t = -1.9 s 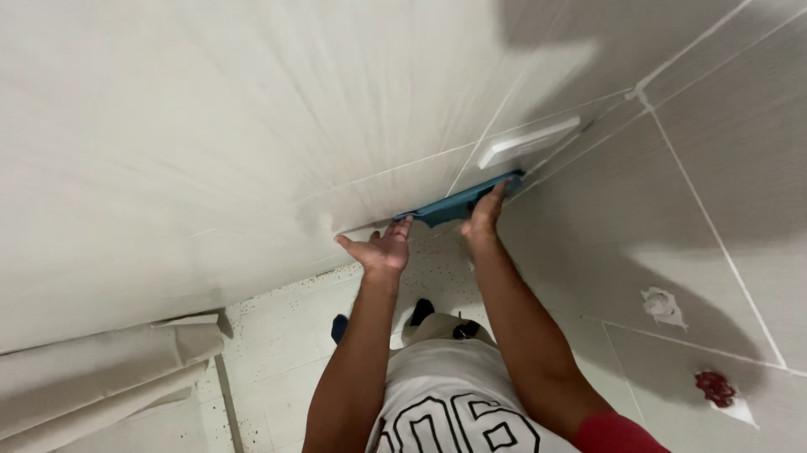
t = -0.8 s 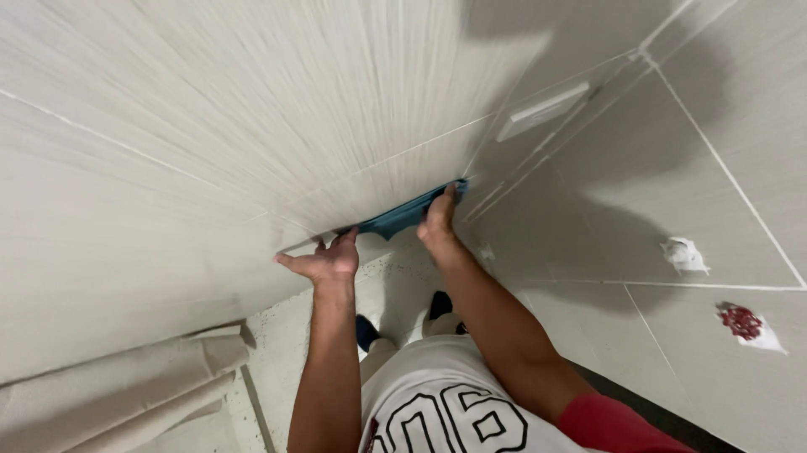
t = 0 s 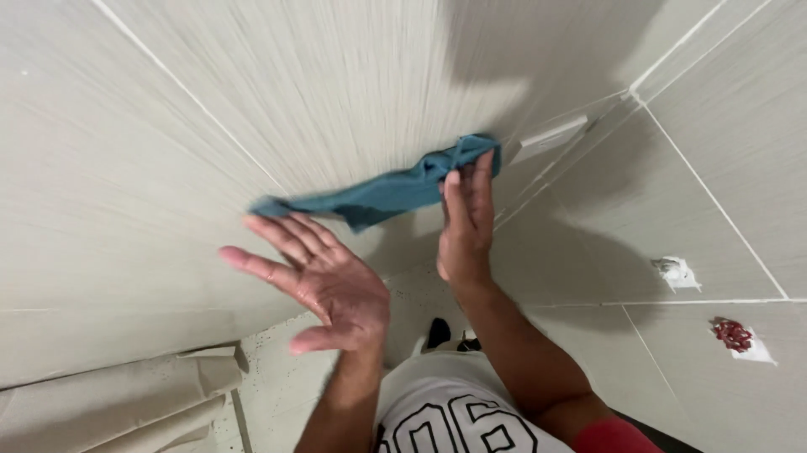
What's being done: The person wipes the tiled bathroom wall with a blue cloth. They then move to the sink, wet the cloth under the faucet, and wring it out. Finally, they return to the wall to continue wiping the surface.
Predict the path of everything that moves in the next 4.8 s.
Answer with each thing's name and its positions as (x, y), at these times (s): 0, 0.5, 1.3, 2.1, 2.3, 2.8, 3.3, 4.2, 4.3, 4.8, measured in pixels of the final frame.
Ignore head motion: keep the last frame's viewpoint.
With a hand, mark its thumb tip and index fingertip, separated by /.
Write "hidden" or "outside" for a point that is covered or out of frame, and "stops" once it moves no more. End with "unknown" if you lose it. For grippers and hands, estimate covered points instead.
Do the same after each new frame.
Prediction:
blue cloth: (385, 195) (456, 167) (314, 165) (565, 99) (414, 207) (498, 192) (422, 176) (398, 195) (441, 148) (278, 209)
left hand: (291, 361)/(230, 252) (371, 235)/(316, 227) (296, 286)/(228, 276) (370, 231)/(353, 199) (370, 231)/(355, 200) (401, 215)/(403, 200) (395, 213)/(400, 197) (325, 273)/(333, 254) (315, 278)/(321, 258) (261, 293)/(185, 263)
right hand: (451, 178)/(489, 147) (377, 207)/(387, 176) (291, 179)/(275, 164) (522, 122)/(531, 111) (389, 211)/(395, 204) (470, 192)/(472, 187) (360, 220)/(366, 229) (364, 184)/(371, 179) (381, 161)/(385, 155) (296, 243)/(279, 224)

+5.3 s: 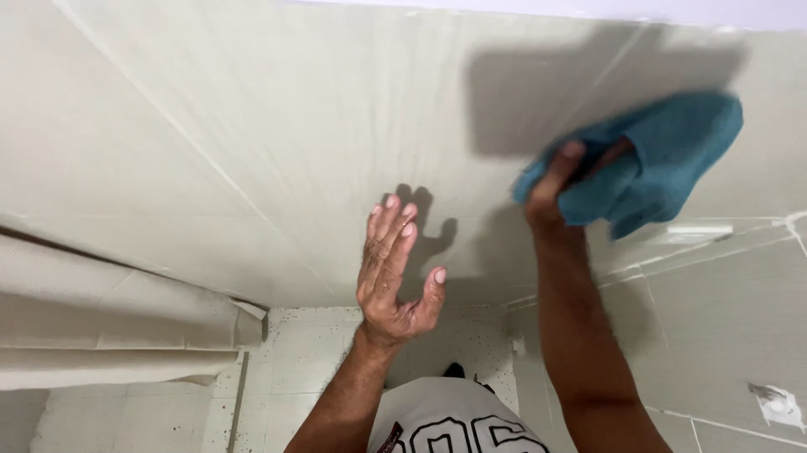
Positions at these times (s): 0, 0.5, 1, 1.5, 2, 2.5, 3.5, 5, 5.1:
blue cloth: (643, 161) (364, 241) (371, 245) (368, 237) (378, 267) (426, 253) (556, 253) (634, 267) (629, 279)
left hand: (437, 268)/(415, 226) (407, 320)/(409, 298) (383, 296)/(378, 288) (351, 252)/(349, 247) (366, 270)/(366, 284) (405, 255)/(413, 265) (537, 251)/(536, 265) (618, 266)/(622, 280) (614, 270)/(618, 281)
right hand: (561, 137)/(616, 125) (440, 129)/(467, 115) (377, 196)/(386, 188) (394, 239)/(390, 238) (391, 270)/(396, 268) (460, 252)/(444, 250) (600, 246)/(595, 247) (663, 267)/(662, 267) (649, 289)/(648, 287)

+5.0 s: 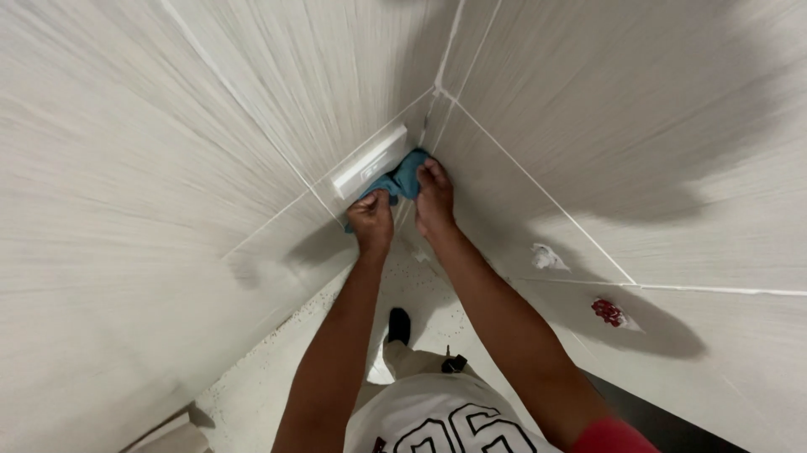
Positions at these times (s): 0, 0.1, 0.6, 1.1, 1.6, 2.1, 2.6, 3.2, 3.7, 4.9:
blue cloth: (396, 182) (403, 193) (447, 217) (490, 273) (452, 231) (461, 249) (489, 271) (503, 283) (505, 279) (494, 278)
left hand: (380, 194)/(390, 206) (381, 198)/(388, 210) (437, 173)/(431, 179) (451, 217)/(480, 244) (402, 191)/(427, 193) (428, 207)/(449, 213) (442, 218)/(463, 234) (476, 243)/(493, 254) (469, 238)/(485, 245) (514, 262)/(509, 271)
right hand: (419, 163)/(422, 159) (429, 186)/(430, 181) (470, 238)/(468, 230) (517, 312)/(510, 312) (472, 255)/(473, 254) (479, 283)/(484, 284) (510, 294)/(507, 288) (534, 312)/(531, 307) (526, 298)/(524, 296) (533, 328)/(528, 320)

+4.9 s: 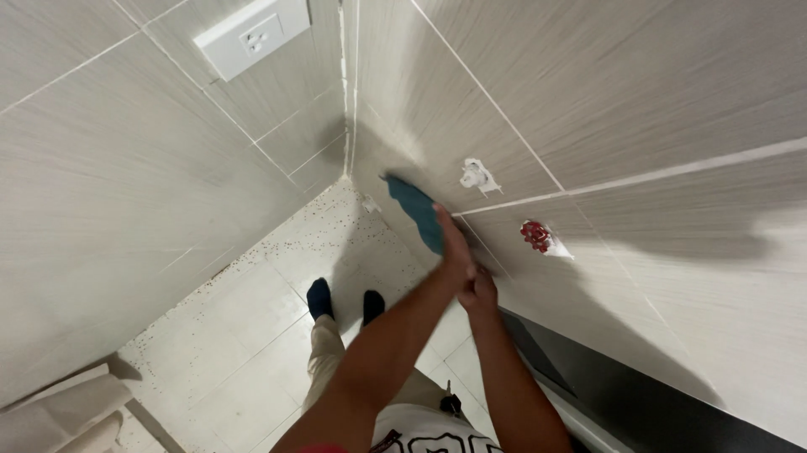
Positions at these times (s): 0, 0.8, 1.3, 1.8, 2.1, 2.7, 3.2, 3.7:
blue cloth: (417, 211) (366, 149) (425, 215) (430, 173) (434, 189) (421, 214) (273, 304) (114, 348)
left hand: (436, 192)/(437, 207) (358, 136)/(377, 142) (401, 193)/(416, 183) (439, 166)/(456, 178) (446, 209)/(440, 211) (420, 186)/(420, 181) (265, 298)/(266, 275) (19, 415)/(14, 408)
right hand: (466, 276)/(461, 268) (437, 241)/(438, 235) (437, 246)/(436, 243) (439, 246)/(435, 247) (440, 236)/(437, 237) (424, 232)/(433, 233) (294, 281)/(295, 275) (135, 259)/(129, 243)

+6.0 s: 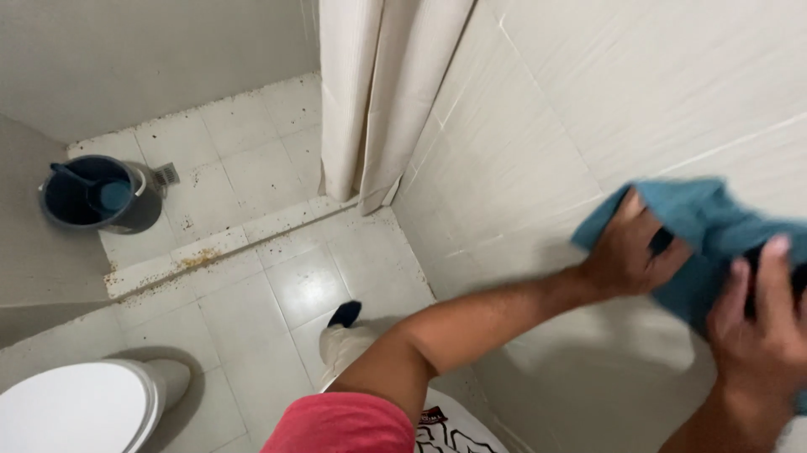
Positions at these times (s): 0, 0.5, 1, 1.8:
blue cloth: (706, 239) (753, 238) (687, 150) outside
left hand: (685, 237)/(685, 224) (741, 264)/(717, 243) (626, 177)/(633, 137) (800, 69)/outside

